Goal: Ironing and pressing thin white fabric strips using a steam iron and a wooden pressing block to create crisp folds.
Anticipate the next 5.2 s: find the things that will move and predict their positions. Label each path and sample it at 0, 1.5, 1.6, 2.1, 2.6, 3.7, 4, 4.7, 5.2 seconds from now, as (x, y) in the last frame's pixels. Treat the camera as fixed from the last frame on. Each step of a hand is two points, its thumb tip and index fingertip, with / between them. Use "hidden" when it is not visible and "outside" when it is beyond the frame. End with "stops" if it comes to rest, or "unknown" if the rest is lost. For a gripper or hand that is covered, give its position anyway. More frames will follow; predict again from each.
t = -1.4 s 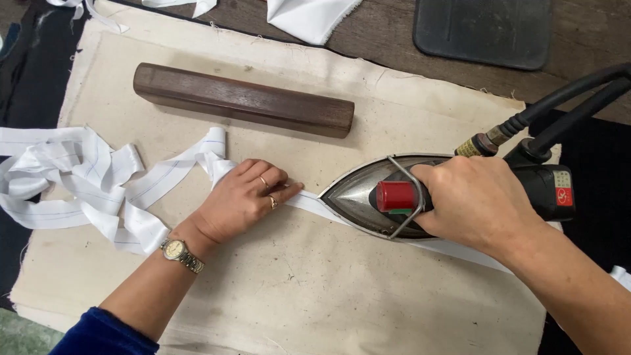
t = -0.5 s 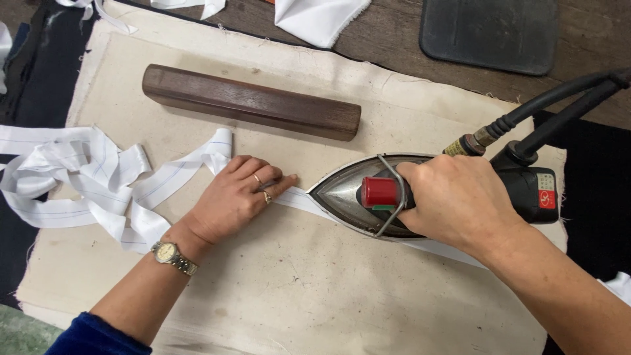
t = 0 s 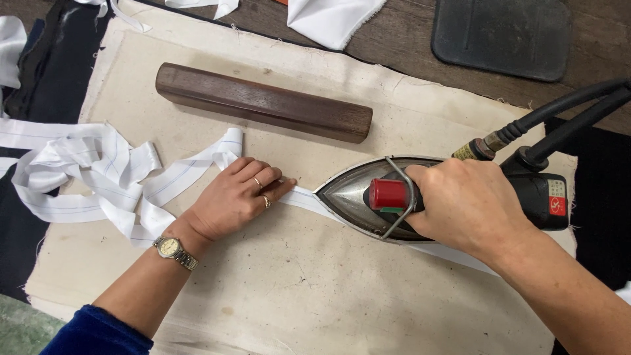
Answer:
steam iron with red button: (429, 197) (413, 192) (414, 194) (418, 192) (447, 197) (554, 212) (587, 215) (589, 200) (592, 207)
dark wooden pressing block: (263, 102) (246, 105) (224, 112) (199, 138) (220, 147) (312, 180) (333, 187) (407, 209) (291, 131)
long white fabric strip: (301, 199) (279, 194) stops
left hand: (276, 187)/(294, 179) (260, 135)/(279, 90) (236, 140)/(257, 95) (211, 168)/(237, 132) (225, 173)/(259, 140) (324, 205)/(353, 178) (345, 213)/(375, 183) (421, 241)/(447, 205) (305, 155)/(332, 128)
right hand: (418, 208)/(428, 205) (394, 202)/(405, 196) (392, 201)/(406, 197) (406, 201)/(404, 195) (428, 210)/(433, 207) (553, 232)/(551, 232) (580, 216)/(575, 217) (575, 193)/(569, 181) outside

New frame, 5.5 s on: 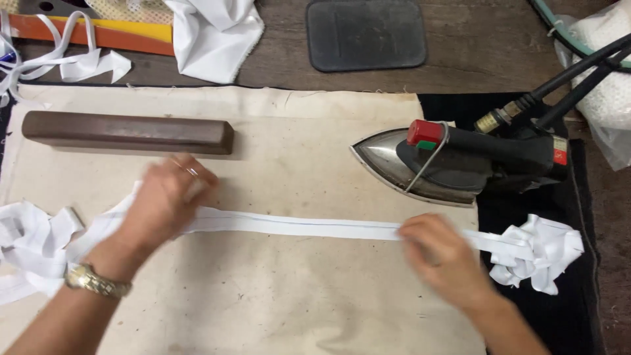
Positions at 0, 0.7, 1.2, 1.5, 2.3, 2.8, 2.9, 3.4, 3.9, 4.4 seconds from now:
long white fabric strip: (281, 226) (315, 226) (318, 231) (319, 248) (239, 180) (262, 216) (266, 216) (257, 209) (270, 184) (267, 195)
left hand: (214, 185)/(212, 182) (260, 220)/(258, 219) (290, 234)/(283, 232) (316, 248)/(313, 237) (77, 205)/(114, 188) (224, 226)/(225, 203) (228, 228)/(225, 226) (198, 211)/(202, 212) (232, 172)/(235, 171) (228, 181)/(250, 168)
right hand: (406, 241)/(399, 235) (341, 258)/(331, 257) (326, 250)/(319, 225) (328, 248)/(328, 245) (432, 225)/(430, 231) (428, 229)/(426, 239) (427, 231)/(426, 241) (430, 230)/(428, 240) (430, 229)/(427, 235) (417, 245)/(408, 236)

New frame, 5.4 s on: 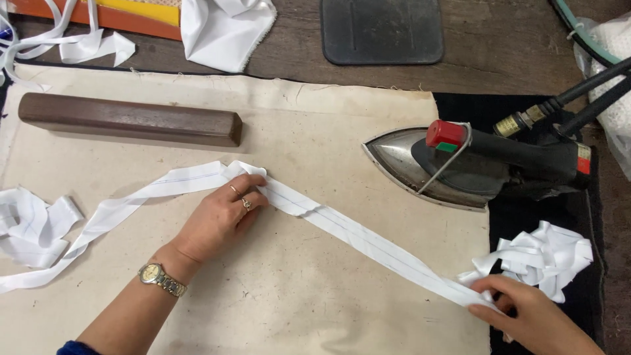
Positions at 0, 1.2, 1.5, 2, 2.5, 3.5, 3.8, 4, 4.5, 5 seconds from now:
left hand: (257, 204)/(265, 204) (300, 206)/(297, 198) (299, 206)/(298, 202) (299, 207)/(296, 202) (303, 209)/(297, 203) (310, 234)/(310, 217) (306, 240)/(307, 211) (307, 240)/(307, 205) (310, 238)/(309, 201) (310, 235)/(311, 200)
right hand: (475, 307)/(471, 294) (326, 206)/(321, 198) (324, 205)/(320, 199) (318, 204)/(320, 201) (320, 205)/(322, 201) (324, 203)/(324, 199) (324, 200)/(323, 195) (316, 202)/(320, 202) (323, 200)/(325, 200) (321, 202)/(328, 204)

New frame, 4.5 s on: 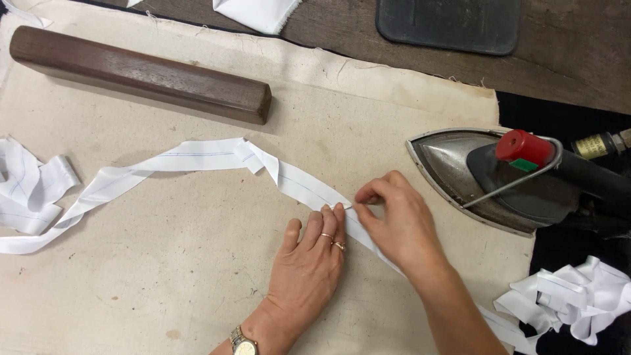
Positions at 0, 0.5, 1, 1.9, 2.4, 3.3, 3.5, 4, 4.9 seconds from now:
steam iron with red button: (537, 179) (537, 179) (537, 179) (530, 183) (492, 199) (488, 202) (483, 203) (478, 203) (449, 200)
long white fabric strip: (333, 200) (333, 201) (335, 200) (333, 203) (335, 203) (333, 201) (333, 202) (334, 204) (313, 196)
left hand: (335, 246)/(339, 204) (335, 243)/(342, 203) (333, 244)/(341, 204) (326, 246)/(343, 209) (326, 250)/(342, 209) (335, 251)/(345, 208) (334, 248)/(339, 208) (326, 250)/(334, 213) (278, 218)/(293, 194)
right hand: (354, 204)/(356, 204) (352, 205)/(359, 208) (358, 205)/(360, 206) (515, 186)/(513, 176) (480, 215)/(503, 215) (480, 220)/(495, 214) (470, 218)/(494, 216) (461, 217)/(489, 215) (454, 216)/(453, 208)

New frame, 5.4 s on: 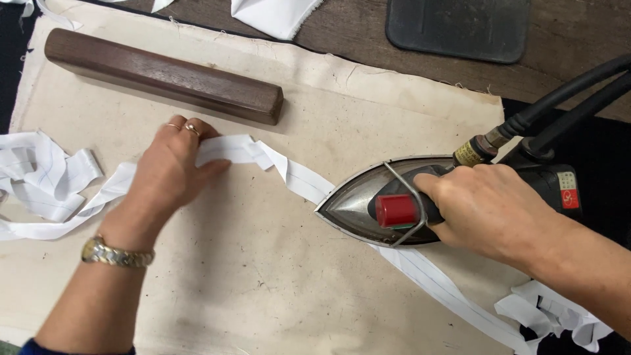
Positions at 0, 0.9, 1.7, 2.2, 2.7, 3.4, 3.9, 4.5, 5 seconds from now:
steam iron with red button: (436, 201) (412, 197) (436, 201) (460, 202) (504, 196) (513, 173) (524, 174) stops
dark wooden pressing block: (164, 76) (164, 76) (160, 53) (204, 234) (253, 235) (255, 138) (255, 76) stops
long white fabric strip: (301, 179) (310, 179) (310, 179) (310, 179) (310, 179) (310, 179) (310, 179) (323, 201) (306, 192)
left hand: (225, 165)/(212, 138) (157, 69)/(176, 24) (164, 86)/(163, 24) (214, 254)/(213, 202) (269, 248)/(267, 203) (259, 152)/(287, 119) (298, 135)/(320, 120) (236, 174)/(231, 174) (357, 207)/(367, 197)
right hand: (432, 215)/(443, 209) (409, 212)/(411, 205) (432, 219)/(437, 208) (471, 214)/(468, 214) (496, 197)/(493, 187) (531, 165)/(552, 132) (554, 294)/(549, 283) (471, 276)/(463, 271) (439, 257)/(432, 250)

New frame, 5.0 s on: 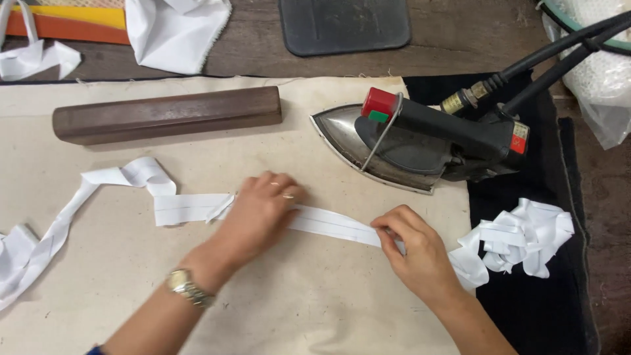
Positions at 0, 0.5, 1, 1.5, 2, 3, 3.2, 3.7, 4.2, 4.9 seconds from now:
steam iron with red button: (416, 141) (416, 141) (416, 141) (416, 141) (421, 138) (442, 189) (438, 190) (436, 189) (427, 190) (414, 189)
long white fabric strip: (219, 207) (236, 200) (237, 201) (237, 200) (226, 202) (222, 203) (226, 204) (222, 205) (218, 206) (206, 206)
left hand: (296, 208)/(304, 196) (322, 208)/(324, 210) (325, 229)/(320, 225) (325, 230)/(323, 223) (315, 225)/(326, 216) (313, 226)/(326, 218) (304, 218)/(324, 202) (297, 219)/(307, 213) (293, 220)/(309, 211) (278, 215)/(294, 209)
right hand: (380, 232)/(372, 227) (374, 228)/(366, 224) (369, 228)/(366, 225) (367, 225)/(368, 224) (412, 136)/(411, 117) (450, 205)/(456, 201) (443, 207)/(452, 202) (435, 206)/(446, 203) (418, 206)/(437, 201) (403, 207)/(425, 203)

